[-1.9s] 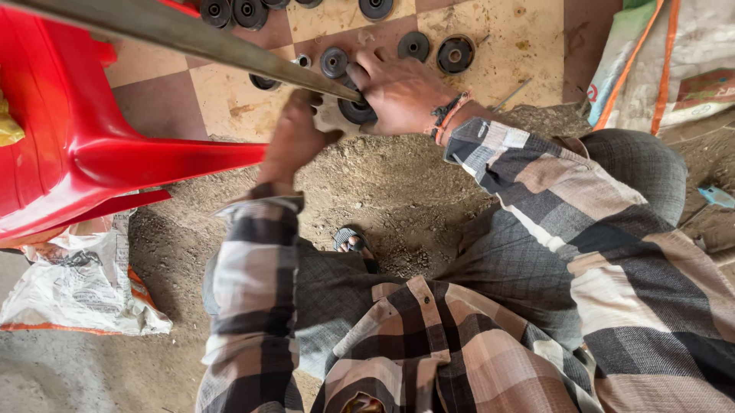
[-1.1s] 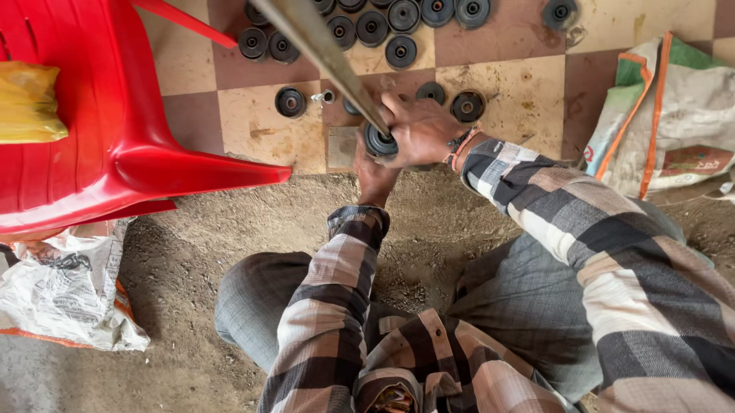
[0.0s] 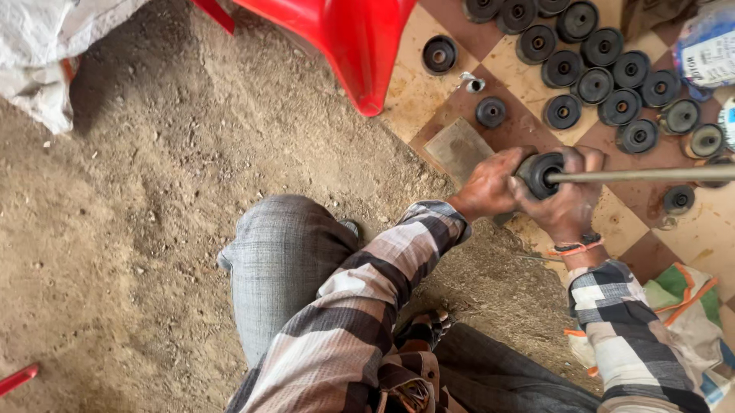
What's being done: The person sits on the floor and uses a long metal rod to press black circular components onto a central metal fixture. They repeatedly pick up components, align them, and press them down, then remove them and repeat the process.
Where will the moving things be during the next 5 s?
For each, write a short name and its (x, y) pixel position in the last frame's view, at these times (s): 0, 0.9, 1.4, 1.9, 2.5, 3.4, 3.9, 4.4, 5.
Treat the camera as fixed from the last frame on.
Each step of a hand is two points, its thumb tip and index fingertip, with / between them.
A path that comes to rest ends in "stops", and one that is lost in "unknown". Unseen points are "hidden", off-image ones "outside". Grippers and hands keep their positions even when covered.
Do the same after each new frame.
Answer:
long metal rod with rusty base fixture: (637, 174) (574, 153) (568, 150) (605, 137) (575, 155) (559, 11) (450, 43) (444, 39) (420, 51)
black round pump diffuser: (542, 174) (558, 157) (549, 157) (561, 149) (597, 147) outside (700, 360) stops
thin metal strip: (548, 260) (548, 260) (548, 260) (548, 260) (548, 260) (548, 260) (548, 260) (548, 260) (565, 245)
left hand: (538, 188)/(540, 142) (581, 205)/(575, 141) (567, 200)/(570, 142) (570, 194)/(563, 139) (562, 213)/(567, 144) (516, 157)/(510, 148) (503, 203)/(517, 160) (495, 205)/(507, 149) (487, 203)/(490, 144)
right hand: (510, 177)/(558, 151) (571, 168)/(601, 158) (561, 180)/(594, 152) (562, 160)/(602, 147) (600, 175)/(641, 146) outside (633, 307)/(686, 324) (554, 270)/(552, 254) (551, 260)/(554, 250)

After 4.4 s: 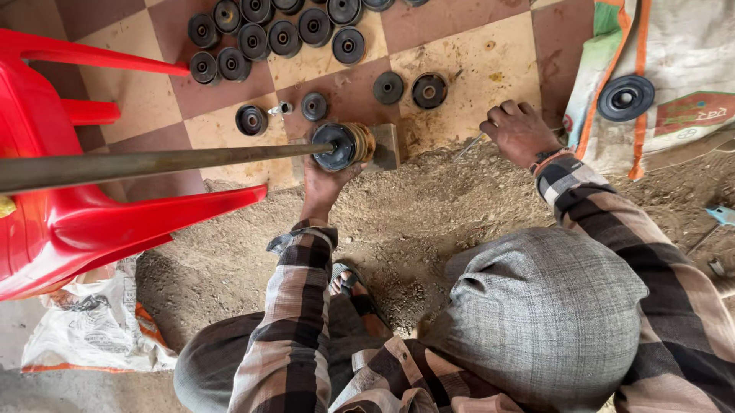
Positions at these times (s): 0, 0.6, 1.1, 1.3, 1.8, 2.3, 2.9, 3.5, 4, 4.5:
long metal rod with rusty base fixture: (167, 162) (174, 176) (180, 186) (179, 192) (179, 190) (179, 192) (181, 197) stops
thin metal strip: (469, 148) (477, 111) (463, 102) (453, 102) (445, 105) (421, 127) (376, 152) (368, 157) (357, 157) (354, 160)
left hand: (369, 163)/(331, 123) (365, 167)/(323, 132) (366, 168)/(324, 133) (367, 169)/(319, 127) (363, 173)/(311, 127) (362, 172)/(315, 130) (349, 174)/(298, 132) (330, 155)/(323, 147) stops
right hand: (498, 135)/(482, 126) (480, 134)/(477, 123) (465, 127)/(452, 109) (460, 127)/(441, 107) (443, 136)/(432, 109) (425, 157)/(413, 147) (384, 176)/(381, 176) (375, 182)/(374, 181) (362, 181)/(363, 182) (358, 183)/(356, 181)

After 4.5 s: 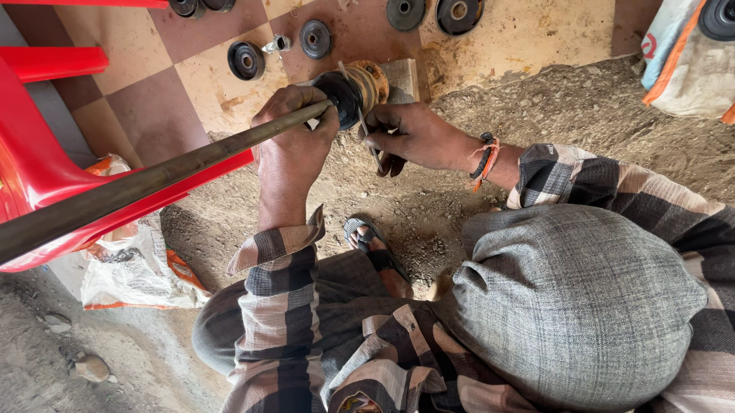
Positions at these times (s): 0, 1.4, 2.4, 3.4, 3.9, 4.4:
long metal rod with rusty base fixture: (167, 173) (194, 159) (273, 66) outside outside outside
black round pump diffuser: (719, 16) (733, 4) hidden (197, 195) (210, 162) (198, 143)
thin metal strip: (359, 114) (578, 28) stops
left hand: (330, 108)/(322, 100) (336, 107)/(326, 97) (335, 94)/(313, 99) (266, 133)/(248, 95) (273, 126)/(248, 85) (267, 137)/(232, 93)
right hand: (367, 140)/(366, 137) (706, 36)/outside unknown

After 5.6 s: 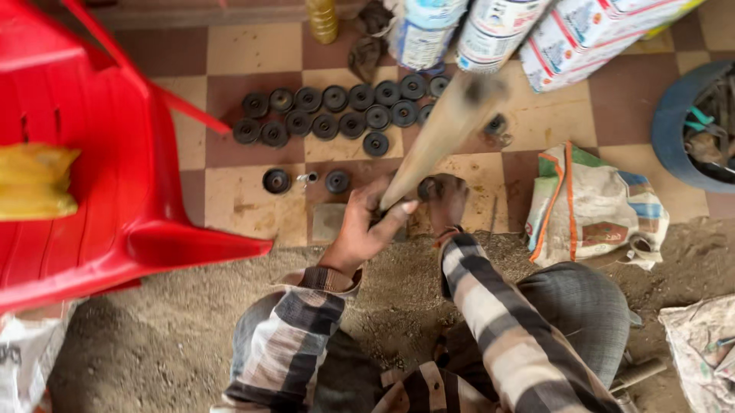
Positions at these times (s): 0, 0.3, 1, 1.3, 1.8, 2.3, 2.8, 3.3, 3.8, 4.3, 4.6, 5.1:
long metal rod with rusty base fixture: (434, 140) (268, 264) (335, 258) (330, 253) (331, 245) (332, 240) (337, 237) (330, 242) (328, 246) (329, 257) (323, 254) (306, 253)
black round pump diffuser: (376, 143) (376, 143) (421, 141) (420, 142) (484, 143) (555, 109) (573, 185) (585, 181) (617, 206) (629, 208) stops
flat black impeller with brass hub: hidden hidden hidden hidden hidden hidden hidden hidden (572, 185) (571, 189) (587, 170) (552, 149)
left hand: (411, 204)/(408, 194) (390, 216)/(383, 224) (387, 231)/(372, 235) (368, 240)/(362, 245) (378, 229)/(365, 236) (379, 221)/(366, 230) (367, 226)/(357, 236) (363, 229)/(353, 239) (377, 228)/(364, 237) (380, 234)/(366, 242) (378, 230)/(365, 239) (385, 220)/(373, 231)
right hand: (426, 172)/(436, 164) (402, 163)/(396, 144) (407, 157)/(424, 114) (408, 151)/(417, 109) (500, 119)/(484, 115) (551, 101)/(560, 95) (584, 187)/(611, 172) (564, 191)/(588, 158) (591, 205)/(622, 186) (570, 183)/(577, 175) (583, 171)/(596, 164) (568, 163)/(590, 137)

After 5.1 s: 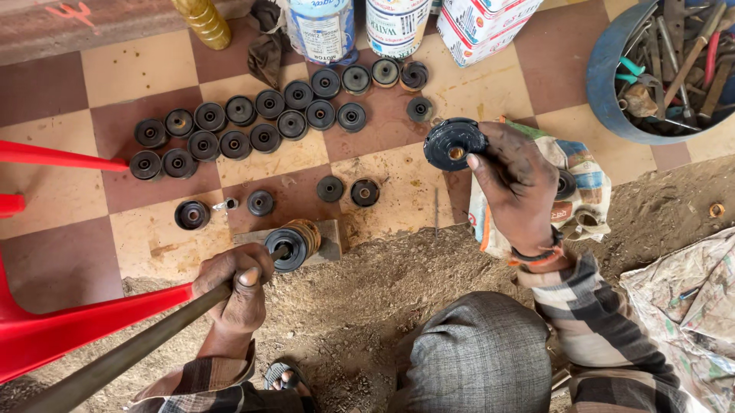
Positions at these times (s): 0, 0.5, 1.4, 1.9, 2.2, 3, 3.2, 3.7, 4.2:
long metal rod with rusty base fixture: (149, 341) (126, 368) (377, 220) (369, 222) (376, 223) (363, 212) (417, 199) (154, 266) (151, 273)
flat black impeller with brass hub: (455, 145) (442, 145) (299, 177) (248, 212) (225, 226) stops
left hand: (253, 275)/(258, 280) (267, 267)/(269, 271) (386, 236)/(386, 208) (384, 235)/(381, 202) (387, 236)/(386, 205) (344, 236)/(338, 205) (314, 241)/(308, 238) (273, 234)/(276, 244) (254, 238)/(260, 252)
right hand: (472, 159)/(488, 128) (462, 166)/(474, 129) (283, 178)/(266, 162) (223, 216)/(204, 195) (237, 212)/(218, 182) (422, 171)/(416, 155) (491, 153)/(487, 132) (547, 192)/(571, 159) (524, 182)/(552, 155)

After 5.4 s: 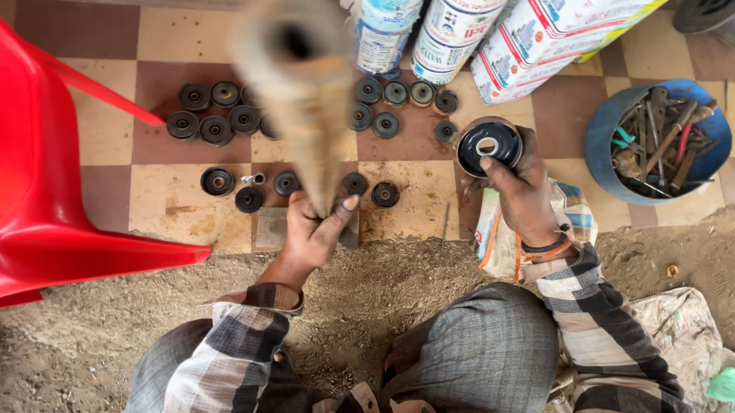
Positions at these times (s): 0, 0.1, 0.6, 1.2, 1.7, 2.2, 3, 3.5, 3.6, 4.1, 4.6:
long metal rod with rusty base fixture: (310, 126) (385, 115) (475, 170) (412, 201) (427, 209) (423, 216) (430, 211) (418, 211) (415, 213) (404, 245) (369, 257)
black round pump diffuser: (488, 147) (479, 147) (447, 131) (285, 169) (273, 191) (265, 195) (253, 198) stops
left hand: (350, 200)/(333, 227) (355, 200)/(346, 221) (382, 209)/(374, 212) (424, 213)/(427, 189) (444, 220)/(444, 190) (439, 229)/(439, 197) (441, 226)/(443, 198) (431, 224)/(429, 194) (425, 229)/(424, 198) (419, 258)/(425, 234) (403, 293)/(410, 273)
right hand: (485, 162)/(493, 135) (472, 161)/(487, 131) (447, 147)/(461, 114) (273, 171)/(277, 153) (266, 190)/(266, 173) (260, 191)/(253, 175) (267, 172)/(254, 155) (268, 169)/(255, 158) (294, 155)/(282, 147) (372, 172)/(366, 161) (389, 186)/(393, 171)

